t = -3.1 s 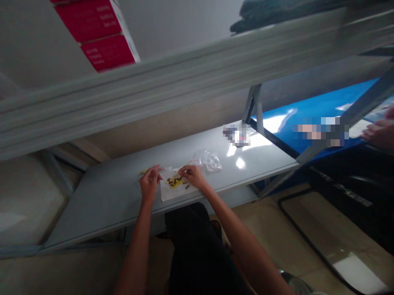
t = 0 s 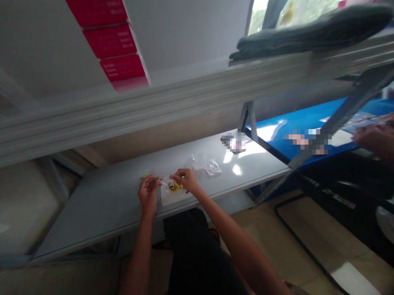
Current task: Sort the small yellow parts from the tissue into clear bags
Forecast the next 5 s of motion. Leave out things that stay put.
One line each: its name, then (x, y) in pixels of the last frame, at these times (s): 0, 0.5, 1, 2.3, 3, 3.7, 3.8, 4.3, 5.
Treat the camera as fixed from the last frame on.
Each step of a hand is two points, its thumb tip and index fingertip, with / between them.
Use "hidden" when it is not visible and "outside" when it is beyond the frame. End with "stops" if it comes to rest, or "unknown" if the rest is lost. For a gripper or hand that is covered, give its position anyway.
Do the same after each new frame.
left hand: (159, 180)/(153, 175) (165, 174)/(160, 168) (166, 176)/(163, 173) (169, 181)/(168, 175) (145, 188)/(140, 184) (150, 191)/(152, 192) (151, 192)/(154, 194) (148, 192)/(150, 196) (145, 188)/(145, 181)
right hand: (170, 176)/(175, 179) (179, 176)/(179, 177) (180, 176)/(179, 177) (181, 173)/(182, 174) (160, 187)/(161, 188) (151, 190)/(153, 195) (153, 188)/(155, 196) (157, 193)/(157, 197) (147, 187)/(143, 187)

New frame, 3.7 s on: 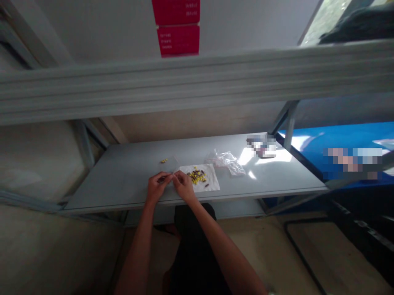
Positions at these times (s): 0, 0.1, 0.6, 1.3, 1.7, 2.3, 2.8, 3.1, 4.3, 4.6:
clear zip bag with yellow parts: (167, 165) (167, 165) (168, 166) (165, 166) (165, 164) (170, 162) (171, 163) (169, 168) (168, 178) (169, 180)
left hand: (171, 176)/(171, 178) (172, 177)/(172, 180) (167, 177)/(168, 181) (166, 172)/(165, 166) (164, 173)/(162, 166) (182, 164)/(181, 160) (176, 164)/(176, 160) (171, 172)/(173, 167) (170, 176)/(172, 177) (168, 177)/(169, 178)
right hand: (172, 175)/(172, 181) (174, 174)/(174, 182) (176, 180)/(175, 184) (169, 172)/(165, 171) (173, 171)/(172, 173) (198, 169)/(196, 165) (204, 163)/(203, 164) (226, 159)/(226, 158) (172, 173)/(171, 177) (176, 175)/(175, 179)

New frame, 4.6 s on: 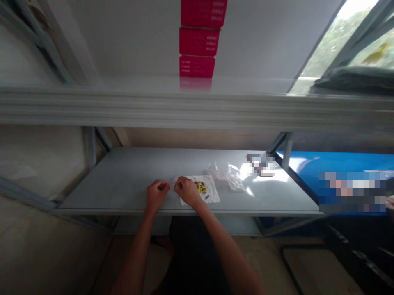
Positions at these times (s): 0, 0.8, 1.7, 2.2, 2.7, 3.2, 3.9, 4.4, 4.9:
clear zip bag with yellow parts: (171, 188) (168, 187) (186, 184) (187, 181) (189, 182) (181, 186) (175, 183) stops
left hand: (169, 185)/(170, 186) (165, 181)/(164, 177) (186, 180)/(184, 172) (186, 172)/(184, 166) (191, 184)/(190, 179) (181, 187)/(185, 183) (177, 187)/(182, 181) (175, 186)/(180, 180) (177, 183)/(177, 175)
right hand: (178, 184)/(177, 188) (178, 178)/(176, 179) (202, 179)/(200, 179) (203, 180)/(201, 181) (204, 179)/(201, 181) (222, 173)/(219, 181) (220, 176)/(218, 183) (218, 180)/(218, 171) (212, 178)/(207, 176)

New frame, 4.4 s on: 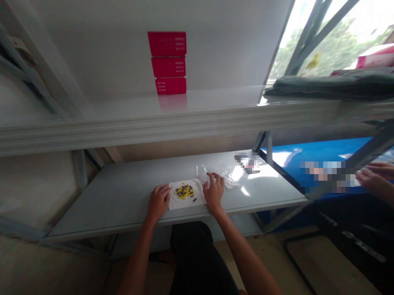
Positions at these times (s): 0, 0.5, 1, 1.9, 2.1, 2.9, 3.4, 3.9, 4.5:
clear zip bag with yellow parts: (167, 193) (166, 192) (172, 199) (176, 197) (175, 198) (175, 200) stops
left hand: (169, 195)/(173, 188) (170, 192)/(169, 184) (169, 190)/(168, 187) (178, 195)/(177, 188) (178, 194)/(177, 188) (175, 192)/(174, 187) stops
right hand: (209, 182)/(207, 174) (202, 182)/(197, 180) (193, 193)/(191, 193) (183, 189)/(181, 190) (180, 193)/(179, 193) (185, 191)/(182, 194) (182, 194)/(178, 194) (182, 194)/(180, 194) (185, 191)/(180, 191)

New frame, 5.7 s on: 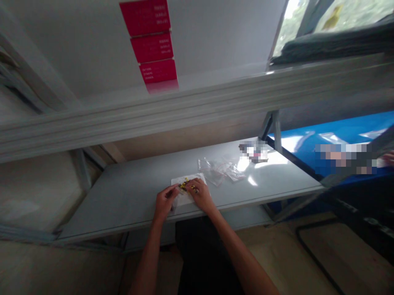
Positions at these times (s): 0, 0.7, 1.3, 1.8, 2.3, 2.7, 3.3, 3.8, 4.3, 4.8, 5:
clear zip bag with yellow parts: (177, 199) (179, 199) (184, 205) (184, 205) (182, 203) (182, 205) (181, 208) (182, 203) (158, 194) hidden hidden
left hand: (179, 189)/(178, 184) (172, 187)/(175, 193) (179, 192)/(180, 195) (181, 192)/(180, 194) (179, 192)/(179, 193) (181, 193)/(180, 195) (181, 193)/(181, 196) (174, 193)/(174, 190) (157, 189)/(154, 183) (164, 190)/(166, 180) (164, 189)/(163, 180)
right hand: (186, 187)/(184, 188) (186, 190)/(185, 192) (183, 191)/(182, 195) (182, 191)/(182, 195) (183, 191)/(183, 195) (182, 191)/(183, 196) (183, 192)/(182, 197) (185, 188)/(185, 196) (187, 188)/(188, 197) (207, 171)/(203, 164) (208, 170)/(205, 170)

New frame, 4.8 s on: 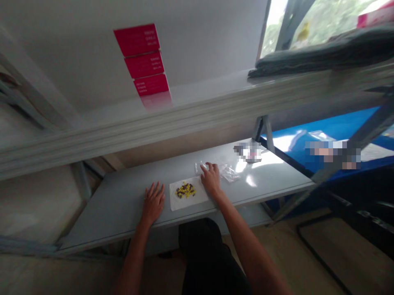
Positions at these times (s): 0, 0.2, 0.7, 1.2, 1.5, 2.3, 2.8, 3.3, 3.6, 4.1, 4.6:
empty clear zip bag: (203, 168) (201, 171) (209, 157) (216, 145) (202, 157) (183, 198) (177, 199) (177, 199) (181, 199) (177, 199) (181, 200)
left hand: (163, 196)/(164, 186) (163, 195)/(162, 186) (157, 197)/(161, 193) (175, 192)/(180, 190) (177, 187)/(178, 179) (181, 198)/(182, 192) (176, 195)/(178, 192) (175, 194)/(177, 193) (180, 196)/(182, 196) (172, 193)/(174, 194) (180, 196)/(182, 196)
right hand: (204, 175)/(200, 168) (205, 173)/(202, 174) (215, 163)/(212, 161) (222, 150)/(220, 149) (204, 160)/(201, 159) (189, 191)/(189, 193) (186, 192)/(182, 192) (189, 194)/(186, 196) (188, 193)/(188, 193) (192, 192)/(188, 192) (186, 193)/(185, 194)

